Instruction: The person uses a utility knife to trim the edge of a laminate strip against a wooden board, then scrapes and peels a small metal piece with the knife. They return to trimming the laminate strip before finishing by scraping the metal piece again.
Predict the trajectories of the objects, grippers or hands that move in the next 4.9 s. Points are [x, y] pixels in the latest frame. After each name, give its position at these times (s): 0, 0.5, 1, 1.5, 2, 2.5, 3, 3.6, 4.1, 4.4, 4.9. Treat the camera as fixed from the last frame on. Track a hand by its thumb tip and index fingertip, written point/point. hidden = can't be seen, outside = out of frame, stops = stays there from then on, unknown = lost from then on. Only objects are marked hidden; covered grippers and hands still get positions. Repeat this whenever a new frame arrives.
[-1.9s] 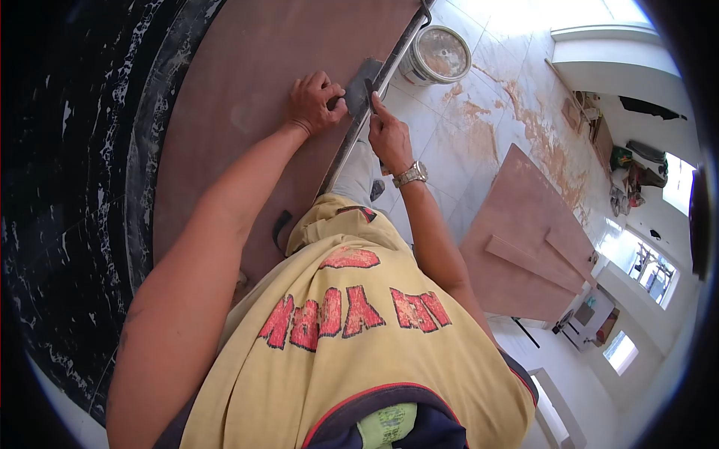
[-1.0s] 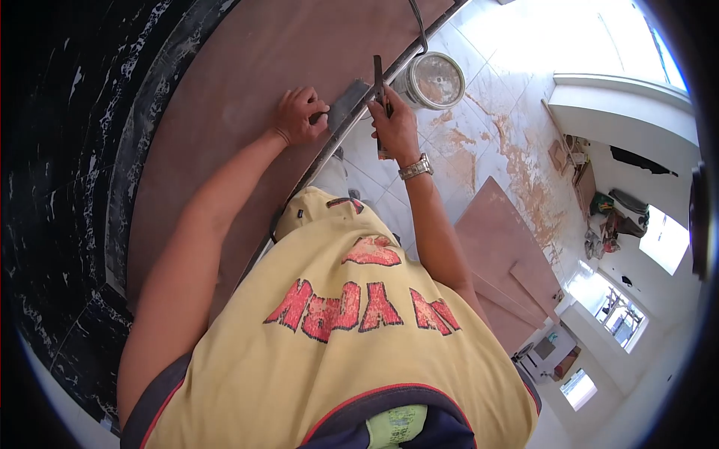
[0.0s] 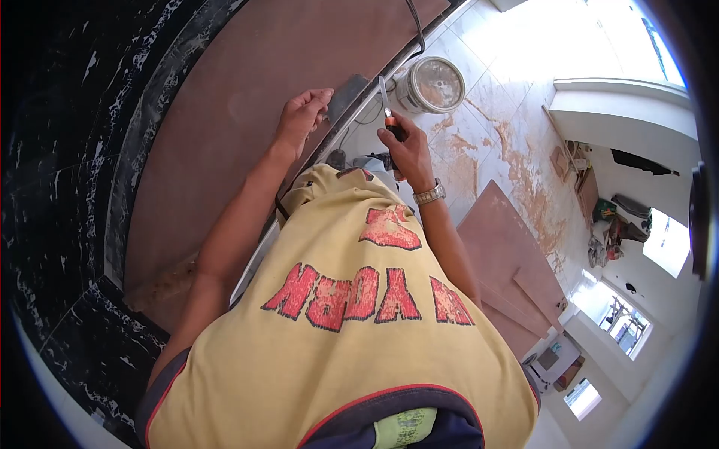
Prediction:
orange and black utility knife: [392, 123] [403, 146] [414, 139] [421, 129] [431, 124] [423, 132] [421, 133] [418, 126] [415, 127] [413, 123] [433, 108]
left hand: [329, 94]/[333, 95] [366, 144]/[372, 143] [360, 124]/[371, 118] [376, 113]/[385, 103] [388, 115]/[404, 105] [397, 113]/[414, 105] [397, 117]/[413, 106] [393, 114]/[408, 109] [399, 108]/[414, 110] [393, 110]/[405, 107] [385, 103]/[391, 103]
right hand: [381, 129]/[385, 117] [414, 131]/[388, 148] [422, 127]/[402, 142] [427, 120]/[412, 109] [421, 134]/[427, 113] [414, 139]/[420, 106] [414, 140]/[418, 105] [410, 133]/[411, 102] [409, 134]/[411, 103] [406, 132]/[408, 100] [428, 113]/[446, 86]

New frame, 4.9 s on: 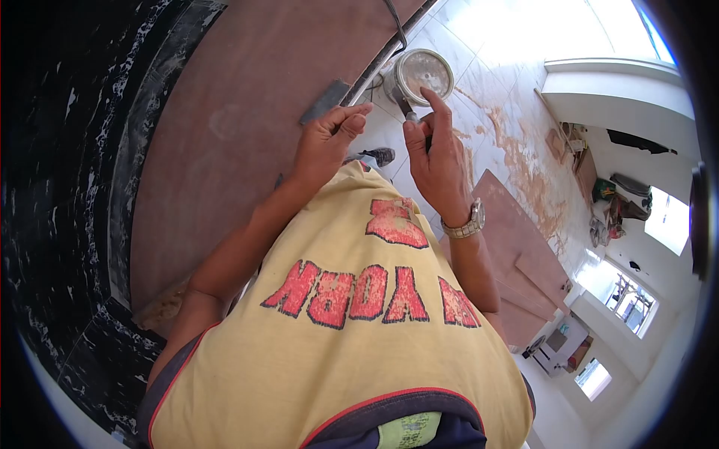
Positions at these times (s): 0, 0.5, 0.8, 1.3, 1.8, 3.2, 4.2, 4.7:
orange and black utility knife: [412, 119] [424, 130] [411, 132] [399, 139] [398, 143] [388, 136] [394, 144] [395, 136]
gray laminate strip: [325, 102] [289, 68] [285, 80] stops
short yellow pencil: hidden hidden [330, 82] [384, 113] hidden hidden [380, 120] [378, 119]
left hand: [362, 117]/[370, 115] [292, 82]/[292, 78] [328, 86]/[342, 76] [372, 131]/[392, 104] [372, 130]/[390, 114] [368, 121]/[388, 121] [370, 128]/[392, 110] [366, 125]/[387, 117]
right hand: [408, 125]/[425, 94] [421, 137]/[434, 113] [408, 137]/[421, 108] [390, 154]/[402, 107] [389, 157]/[396, 116] [383, 150]/[384, 117] [389, 155]/[396, 113] [387, 150]/[391, 111]

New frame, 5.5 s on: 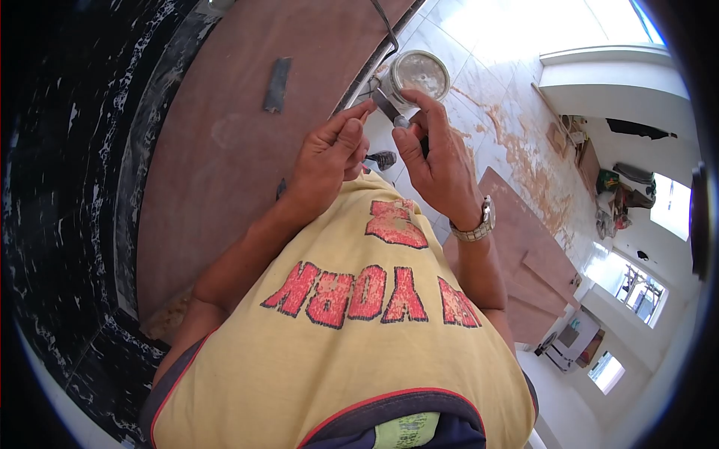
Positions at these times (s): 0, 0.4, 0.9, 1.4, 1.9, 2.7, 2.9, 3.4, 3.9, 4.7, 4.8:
orange and black utility knife: [402, 122] [386, 142] stops
left hand: [355, 120]/[375, 106] [360, 124]/[384, 110] [362, 128]/[382, 116] [364, 129]/[383, 121] [367, 124]/[385, 116] [363, 124]/[387, 106] [365, 123]/[388, 107] [360, 124]/[381, 124] [361, 121]/[381, 122] [365, 122]/[386, 104] [364, 122]/[385, 103]
right hand: [397, 134]/[406, 95] [382, 155]/[388, 110] [383, 151]/[385, 114] [384, 153]/[387, 117] [383, 151]/[385, 114] [384, 154]/[391, 108] [385, 154]/[390, 110] [383, 150]/[383, 117] [382, 150]/[381, 119] [385, 154]/[388, 107] [385, 154]/[387, 106]

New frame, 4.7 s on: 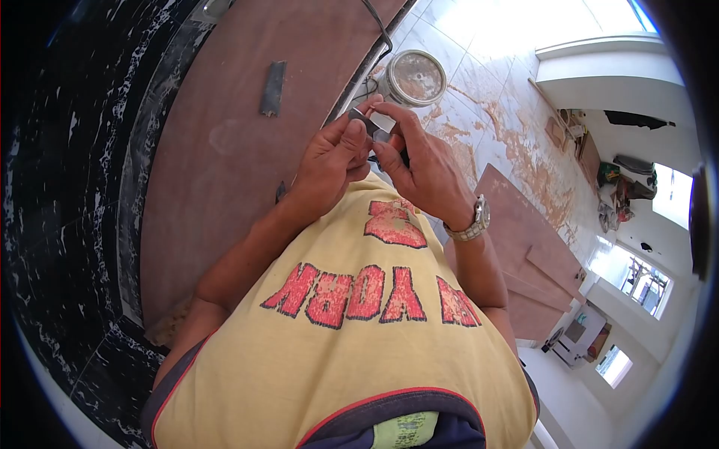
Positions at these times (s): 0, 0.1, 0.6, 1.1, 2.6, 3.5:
left hand: [358, 119]/[379, 102] [356, 120]/[378, 101] [349, 119]/[371, 126] [347, 112]/[371, 120] [354, 124]/[370, 110] [359, 119]/[378, 102]
right hand: [379, 150]/[380, 104] [379, 150]/[379, 103] [377, 142]/[376, 108] [381, 135]/[383, 102] [376, 144]/[374, 108] [379, 149]/[380, 101]

